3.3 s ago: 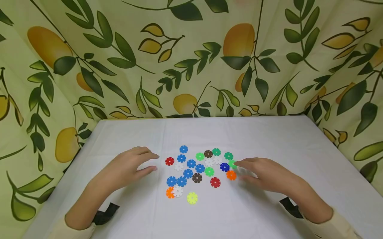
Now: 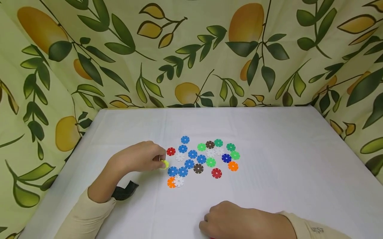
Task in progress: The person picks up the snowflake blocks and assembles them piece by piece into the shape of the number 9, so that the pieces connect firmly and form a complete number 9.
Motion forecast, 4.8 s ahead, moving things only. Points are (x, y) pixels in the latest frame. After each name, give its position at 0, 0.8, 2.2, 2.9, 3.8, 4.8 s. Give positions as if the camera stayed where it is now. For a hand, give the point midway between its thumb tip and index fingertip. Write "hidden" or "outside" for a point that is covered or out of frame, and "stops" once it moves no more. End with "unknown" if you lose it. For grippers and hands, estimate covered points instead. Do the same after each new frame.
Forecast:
yellow snowflake block: (165, 164) (187, 149) (195, 155) (178, 146) (174, 144) (178, 153)
pink snowflake block: hidden (208, 152) (201, 153) (183, 146) (180, 144) (190, 151)
brown snowflake block: (199, 169) (199, 169) (199, 169) (199, 169) (200, 177) (203, 147)
left hand: (162, 169) (189, 156) (194, 159) (188, 149) (185, 147) (195, 156)
right hand: outside (209, 152) (203, 152) (198, 156) (203, 182) (204, 149)

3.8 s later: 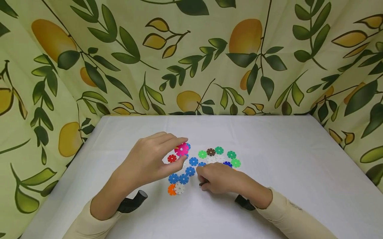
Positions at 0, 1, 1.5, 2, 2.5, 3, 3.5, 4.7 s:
yellow snowflake block: (177, 149) (180, 158) (184, 159) (185, 161) (185, 164) (185, 166) (188, 169) (158, 165)
pink snowflake block: (182, 149) (192, 156) (196, 158) (196, 161) (191, 158) (187, 162) (190, 165) hidden
brown snowflake block: (201, 183) (204, 152) (205, 154) (204, 157) (198, 153) (193, 153) (195, 155) (198, 152)
left hand: (187, 152) (197, 161) (201, 164) (201, 167) (200, 162) (194, 156) (195, 158) (199, 157)
right hand: (204, 188) (206, 154) (207, 157) (206, 160) (199, 157) (215, 148) (216, 160) (211, 150)

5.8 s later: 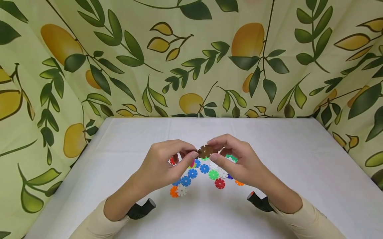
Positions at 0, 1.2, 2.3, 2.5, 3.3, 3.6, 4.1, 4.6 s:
yellow snowflake block: hidden hidden (172, 162) (173, 163) hidden hidden hidden (177, 177)
pink snowflake block: (192, 164) (167, 158) (177, 161) (179, 162) (183, 175) (183, 174) hidden hidden
brown snowflake block: (196, 153) hidden (181, 155) (183, 156) hidden hidden (180, 160) (173, 159)
brown snowflake block: (205, 151) (185, 149) (194, 156) (196, 158) (195, 166) (195, 166) (188, 158) (184, 156)
dark blue snowflake block: (230, 177) (229, 173) (217, 153) (216, 158) (207, 167) (206, 167) (200, 159) (191, 155)
left hand: (198, 158) (187, 150) (202, 159) (203, 161) (204, 172) (205, 172) (202, 165) (193, 158)
right hand: (212, 152) (233, 179) (221, 155) (220, 161) (213, 170) (211, 170) (210, 163) (217, 185)

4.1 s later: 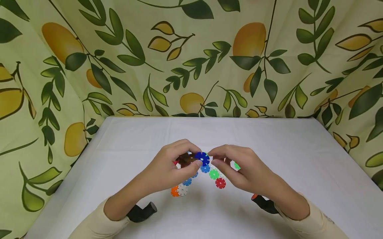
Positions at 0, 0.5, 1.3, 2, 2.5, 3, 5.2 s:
yellow snowflake block: hidden (178, 177) (196, 174) (196, 174) (197, 169) hidden (174, 187)
pink snowflake block: hidden hidden (190, 172) (192, 173) (193, 171) hidden (167, 179)
brown snowflake block: (181, 159) (174, 159) (190, 164) hidden hidden hidden hidden
brown snowflake block: (189, 158) (185, 156) (179, 152) hidden hidden hidden hidden
dark blue snowflake block: (202, 159) (193, 154) (197, 153) (201, 157) (203, 160) (202, 167) (174, 143)
red snowflake block: (220, 183) (220, 183) (220, 181) (214, 155) (211, 159) (208, 166) (188, 145)
left hand: (203, 164) (195, 158) (199, 156) (202, 161) (202, 164) (201, 168) (189, 152)
right hand: (212, 163) (218, 185) (223, 185) (215, 156) (213, 160) (210, 167) (178, 148)

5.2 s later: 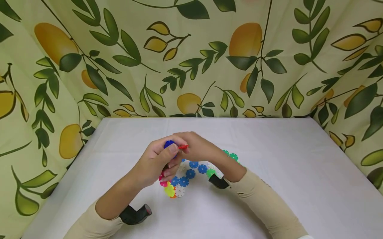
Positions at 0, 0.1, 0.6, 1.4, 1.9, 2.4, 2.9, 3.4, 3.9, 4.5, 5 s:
yellow snowflake block: (170, 190) (170, 181) hidden hidden hidden hidden hidden hidden hidden hidden (167, 183)
dark blue snowflake block: (169, 145) (169, 148) (176, 158) (183, 161) (183, 162) (180, 162) (175, 157) (173, 155) (173, 154) (171, 153) (171, 152)
red snowflake block: (183, 147) (183, 147) (189, 157) (193, 162) (194, 163) (190, 164) (185, 158) (184, 155) (183, 153) (182, 151) (179, 150)
red snowflake block: hidden hidden (211, 154) (205, 160) (206, 162) (201, 162) (198, 158) (196, 155) (195, 153) (193, 150) (190, 146)
orange snowflake block: (237, 182) (237, 182) (237, 182) (237, 182) (237, 182) (237, 182) (237, 182) (239, 183) (240, 180) (241, 180) (210, 154)
left hand: (185, 154) (185, 153) (192, 161) (197, 166) (199, 169) (199, 169) (196, 163) (194, 160) (194, 157) (192, 154) (191, 151)
right hand: (175, 149) (181, 144) (216, 158) (208, 165) (207, 166) (202, 167) (218, 171) (240, 181) (237, 179) (240, 178) (213, 158)

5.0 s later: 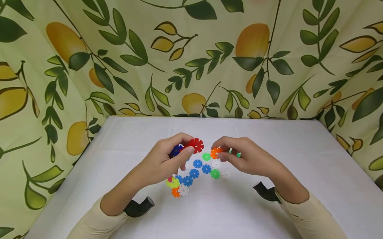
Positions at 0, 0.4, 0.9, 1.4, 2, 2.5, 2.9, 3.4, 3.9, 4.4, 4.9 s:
yellow snowflake block: (173, 182) (181, 191) (184, 193) (182, 195) (182, 197) (184, 197) (198, 200) (173, 176) stops
pink snowflake block: (170, 179) (177, 185) (181, 187) (179, 190) (179, 192) (180, 190) (191, 195) (166, 176) stops
dark blue snowflake block: (177, 151) (183, 153) (186, 157) (185, 159) (185, 159) (186, 159) (186, 172) hidden hidden hidden hidden
red snowflake block: (184, 149) hidden hidden hidden hidden hidden hidden (168, 153) (167, 153) (169, 154) (168, 151)
red snowflake block: (196, 145) (201, 146) (202, 147) (202, 149) (202, 150) (202, 150) (195, 152) (174, 151) (174, 151) (176, 152) (175, 147)
orange snowflake block: (216, 153) (215, 150) (213, 150) (211, 154) (210, 154) (211, 153) (207, 154) (186, 150) (186, 150) (187, 151) (186, 147)
orange snowflake block: (175, 193) (175, 193) (175, 193) (175, 193) (175, 193) (175, 193) (175, 193) (175, 193) (179, 189) (191, 186) (198, 155)
left hand: (197, 150) (203, 150) (206, 147) (206, 148) (207, 149) (207, 150) (207, 156) (193, 155) (192, 154) (193, 155) (193, 152)
right hand: (218, 158) (216, 156) (217, 156) (214, 160) (215, 158) (213, 159) (208, 157) (193, 175) (180, 196) (193, 190) (196, 163)

